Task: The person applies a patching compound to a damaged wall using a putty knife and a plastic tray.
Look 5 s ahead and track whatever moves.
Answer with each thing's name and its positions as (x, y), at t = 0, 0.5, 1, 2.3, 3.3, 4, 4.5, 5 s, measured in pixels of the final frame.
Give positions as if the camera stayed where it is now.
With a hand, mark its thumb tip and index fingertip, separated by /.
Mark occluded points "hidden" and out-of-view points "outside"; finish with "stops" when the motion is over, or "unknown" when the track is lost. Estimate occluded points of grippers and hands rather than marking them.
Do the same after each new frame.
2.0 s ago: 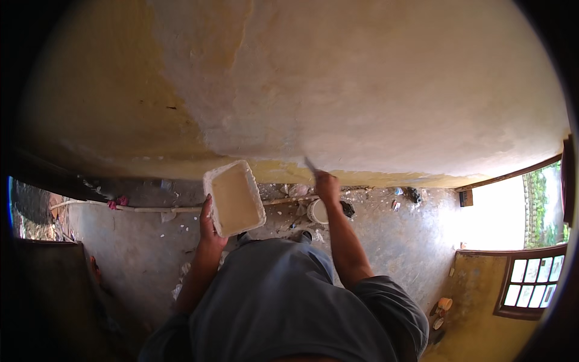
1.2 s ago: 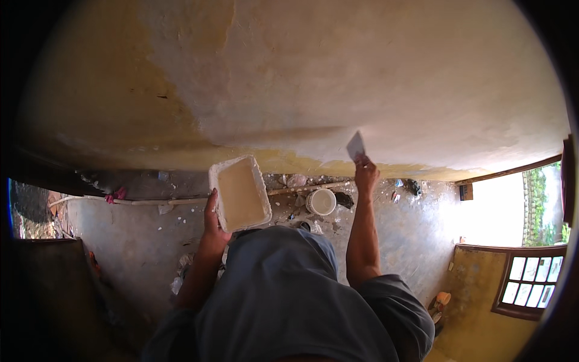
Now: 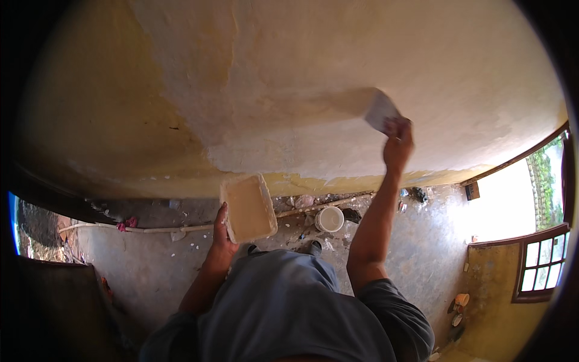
rectangular plastic putty tray: (248, 209) (247, 209) (252, 208) (262, 216) (211, 224) (210, 227) (220, 225) (225, 225)
wide putty knife: (385, 114) (385, 92) (450, 75) (266, 209) (252, 46) (235, 64) (265, 164) outside
left hand: (224, 205)/(238, 199) (221, 206)/(235, 199) (226, 205)/(241, 196) (241, 199)/(262, 195) (187, 226)/(199, 216) (186, 229)/(199, 219) (194, 224)/(208, 214) (199, 223)/(214, 213)
right hand: (393, 121)/(390, 120) (397, 102)/(395, 95) (455, 75)/(457, 69) (284, 214)/(270, 206) (267, 43)/(256, 35) (254, 69)/(240, 64) (280, 164)/(272, 163) outside

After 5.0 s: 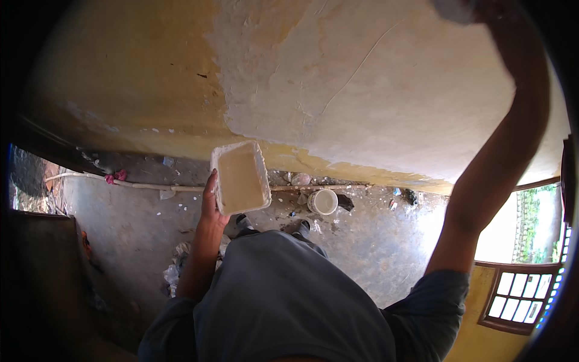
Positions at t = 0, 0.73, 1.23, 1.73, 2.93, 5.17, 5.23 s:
rectangular plastic putty tray: (241, 178) (246, 176) (222, 182) (230, 181) (230, 185) (243, 180) (236, 184)
wide putty knife: (458, 9) (286, 69) (239, 101) (322, 135) (398, 135) (333, 128) (300, 116)
left hand: (214, 172)/(230, 165) (219, 171)/(235, 164) (195, 180)/(209, 171) (203, 179)/(216, 171) (203, 184)/(216, 175) (209, 176)/(225, 169) (211, 176)/(226, 169)

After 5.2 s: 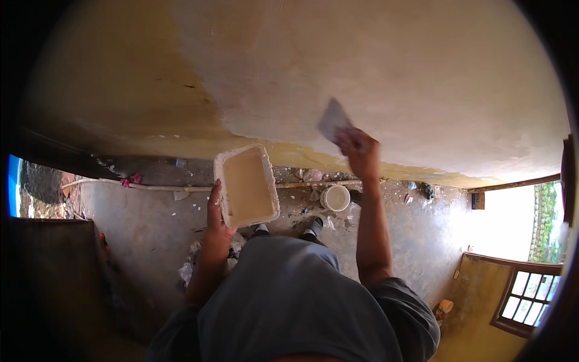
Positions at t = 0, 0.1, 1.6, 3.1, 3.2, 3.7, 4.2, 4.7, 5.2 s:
wide putty knife: (337, 124) (300, 116) (197, 41) outside (453, 45) outside (281, 31) (278, 86) (325, 54)
left hand: (213, 185)/(229, 175) (214, 185)/(230, 176) (221, 182)/(237, 174) (219, 181)/(237, 172) (222, 180)/(241, 171) (225, 183)/(244, 173) (222, 181)/(240, 171) (226, 182)/(244, 174) (222, 185)/(239, 176)
right hand: (358, 138)/(356, 135) (317, 128)/(316, 122) (223, 41)/(228, 41) outside (454, 44)/(452, 41) outside (317, 35)/(322, 33) (302, 82)/(298, 74) (342, 53)/(329, 46)

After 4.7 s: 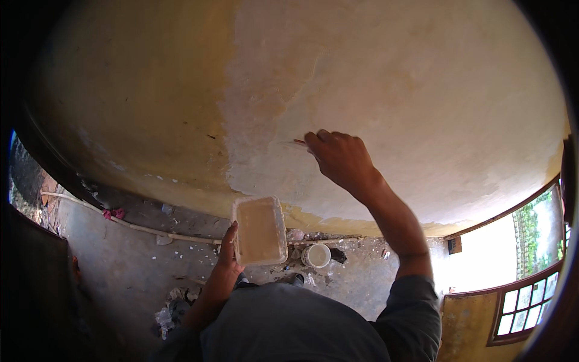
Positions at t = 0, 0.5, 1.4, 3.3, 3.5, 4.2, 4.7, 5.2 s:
wide putty knife: (301, 143) (344, 122) (266, 98) (238, 53) (283, 59) (370, 41) (339, 120) (370, 144)
right hand: (321, 143)/(318, 136) (356, 123)/(347, 117) (279, 112)/(282, 110) (251, 69)/(262, 72) (298, 64)/(309, 67) (400, 34)/(390, 21) (366, 117)/(355, 107) (382, 135)/(380, 125)

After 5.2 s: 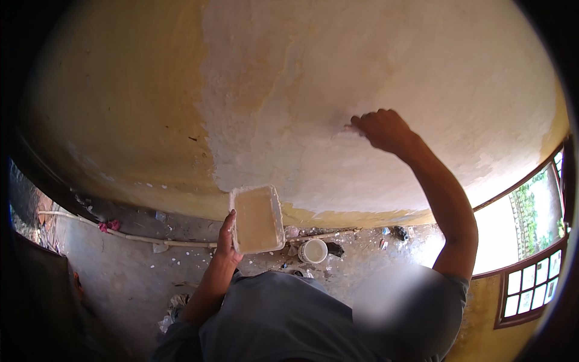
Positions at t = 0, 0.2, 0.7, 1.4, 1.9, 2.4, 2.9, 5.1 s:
rectangular plastic putty tray: (257, 220) (260, 220) (263, 220) (265, 222) (259, 219) (250, 220) (241, 212) (234, 227)
wide putty knife: (354, 128) (461, 5) (273, 217) (269, 215) (267, 212) (259, 214) (241, 114) hidden
left hand: (233, 212)/(247, 208) (234, 212)/(249, 208) (240, 208)/(259, 204) (243, 207)/(264, 205) (237, 204)/(257, 203) (224, 206)/(244, 203) (215, 203)/(231, 198) (209, 221)/(223, 215)
right hand: (364, 118)/(361, 110) (451, 9)/(445, 6) (291, 222)/(281, 221) (288, 224)/(276, 217) (286, 217)/(272, 212) (282, 222)/(271, 213) (266, 117)/(260, 109) outside

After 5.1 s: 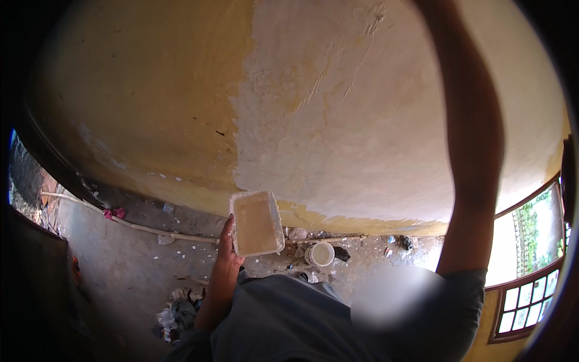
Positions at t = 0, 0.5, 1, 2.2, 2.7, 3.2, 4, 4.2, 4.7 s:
wide putty knife: hidden (304, 120) hidden (408, 66) (393, 107) (281, 94) (321, 151) (281, 131) (265, 81)
right hand: outside (319, 133)/(312, 123) unknown

